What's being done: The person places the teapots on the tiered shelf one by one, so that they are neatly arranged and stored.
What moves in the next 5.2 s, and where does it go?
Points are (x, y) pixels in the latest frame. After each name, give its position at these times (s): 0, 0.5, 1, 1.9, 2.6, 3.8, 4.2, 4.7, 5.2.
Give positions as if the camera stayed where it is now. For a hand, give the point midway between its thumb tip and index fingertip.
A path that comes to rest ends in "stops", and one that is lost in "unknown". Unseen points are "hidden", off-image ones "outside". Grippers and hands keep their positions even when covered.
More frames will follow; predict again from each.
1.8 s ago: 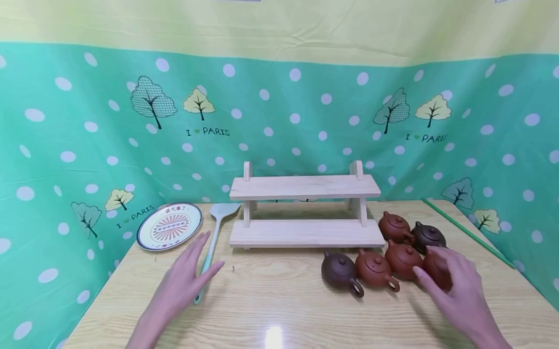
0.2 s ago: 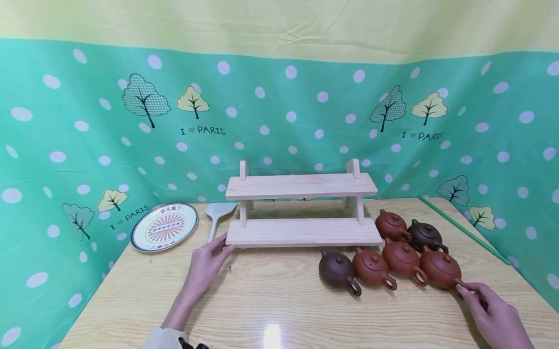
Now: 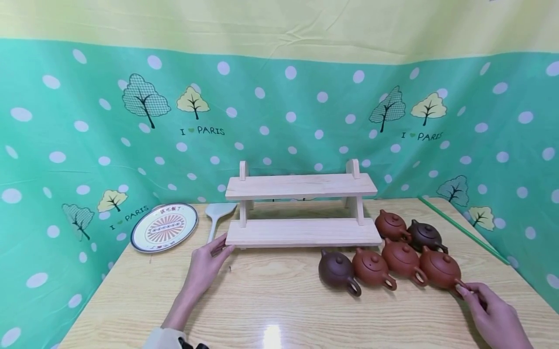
reddish-brown clay teapot: (441, 269) (442, 269) (445, 265) (430, 244) (407, 235) (356, 215) (344, 209) (331, 203) (317, 197)
right hand: (463, 289) (465, 289) (472, 286) (455, 267) (430, 253) (378, 231) (364, 224) (350, 216) (334, 209)

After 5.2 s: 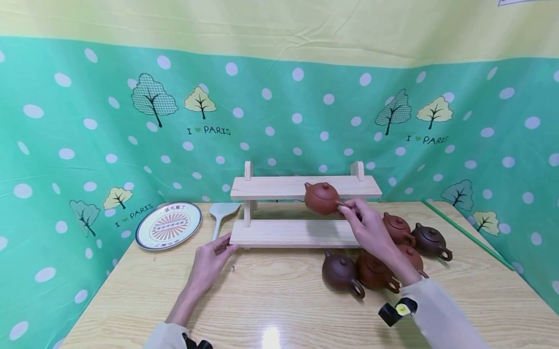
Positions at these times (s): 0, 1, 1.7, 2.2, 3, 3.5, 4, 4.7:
reddish-brown clay teapot: (322, 198) (296, 189) (286, 182) (281, 180) stops
right hand: (339, 210) (310, 199) (298, 191) (292, 188) (291, 186) (318, 199) (355, 217) (397, 239)

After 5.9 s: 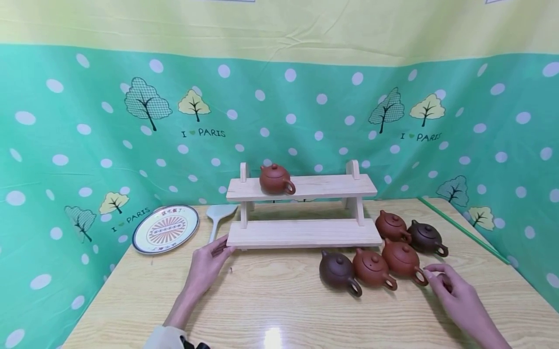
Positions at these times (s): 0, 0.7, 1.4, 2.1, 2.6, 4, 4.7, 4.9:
reddish-brown clay teapot: (402, 259) (402, 258) (402, 258) (400, 248) (394, 237) (359, 209) (349, 196) (345, 193)
right hand: (426, 273) (421, 278) (424, 278) (422, 267) (415, 256) (380, 224) (369, 210) (365, 207)

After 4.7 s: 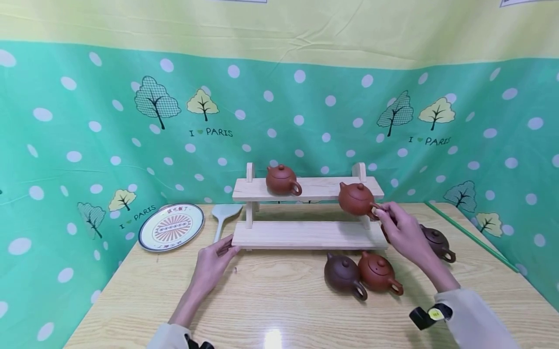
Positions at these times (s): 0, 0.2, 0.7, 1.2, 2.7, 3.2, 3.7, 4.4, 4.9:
reddish-brown clay teapot: (356, 199) (353, 196) (343, 192) (332, 186) (317, 179) stops
right hand: (376, 213) (373, 210) (360, 204) (347, 198) (330, 186) (341, 191) (359, 209) (381, 238) (393, 259)

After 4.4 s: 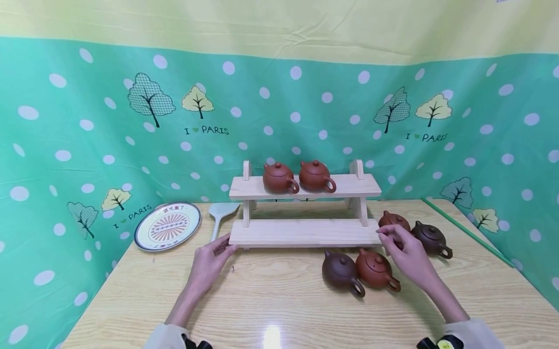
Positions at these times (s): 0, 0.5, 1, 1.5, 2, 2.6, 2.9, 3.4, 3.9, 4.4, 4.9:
reddish-brown clay teapot: (375, 269) (375, 269) (375, 269) (375, 269) (375, 268) (375, 268) (375, 269) (376, 270) (378, 264) (379, 255) (377, 248)
right hand: (378, 235) (390, 256) (396, 272) (393, 281) (390, 286) (391, 287) (392, 287) (396, 285) (399, 279) (400, 270) (398, 262)

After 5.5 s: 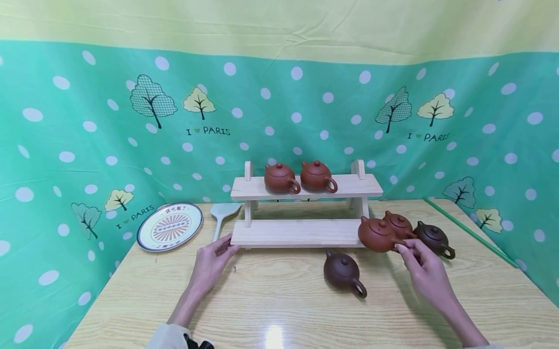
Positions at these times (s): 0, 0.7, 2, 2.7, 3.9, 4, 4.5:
reddish-brown clay teapot: (377, 235) (376, 218) (369, 195) (360, 185) (352, 178) stops
right hand: (398, 249) (397, 233) (387, 207) (377, 196) (367, 184) (367, 184) (374, 188)

